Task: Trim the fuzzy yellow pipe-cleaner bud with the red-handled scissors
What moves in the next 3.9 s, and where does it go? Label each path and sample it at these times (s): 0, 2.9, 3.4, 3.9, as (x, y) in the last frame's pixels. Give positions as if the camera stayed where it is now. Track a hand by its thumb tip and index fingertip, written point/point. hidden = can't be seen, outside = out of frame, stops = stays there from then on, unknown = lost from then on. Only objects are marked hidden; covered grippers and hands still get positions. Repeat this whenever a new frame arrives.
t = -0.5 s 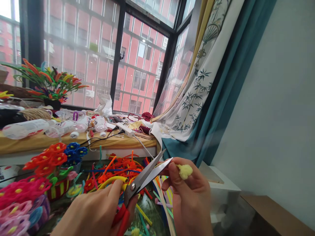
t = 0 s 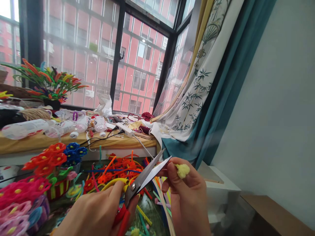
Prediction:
red-handled scissors: (132, 187) (135, 179) (136, 181) (137, 182)
left hand: (127, 194)/(123, 206) (134, 188)/(125, 189) unknown

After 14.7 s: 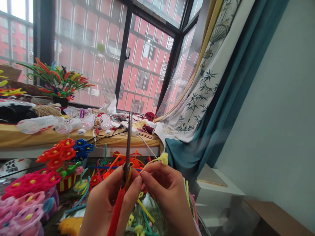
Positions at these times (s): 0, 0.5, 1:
fuzzy yellow pipe-cleaner bud: (163, 159) (160, 157) (148, 164)
right hand: (138, 170)/(139, 176) (138, 174)/(139, 179) (127, 192)/(127, 195)

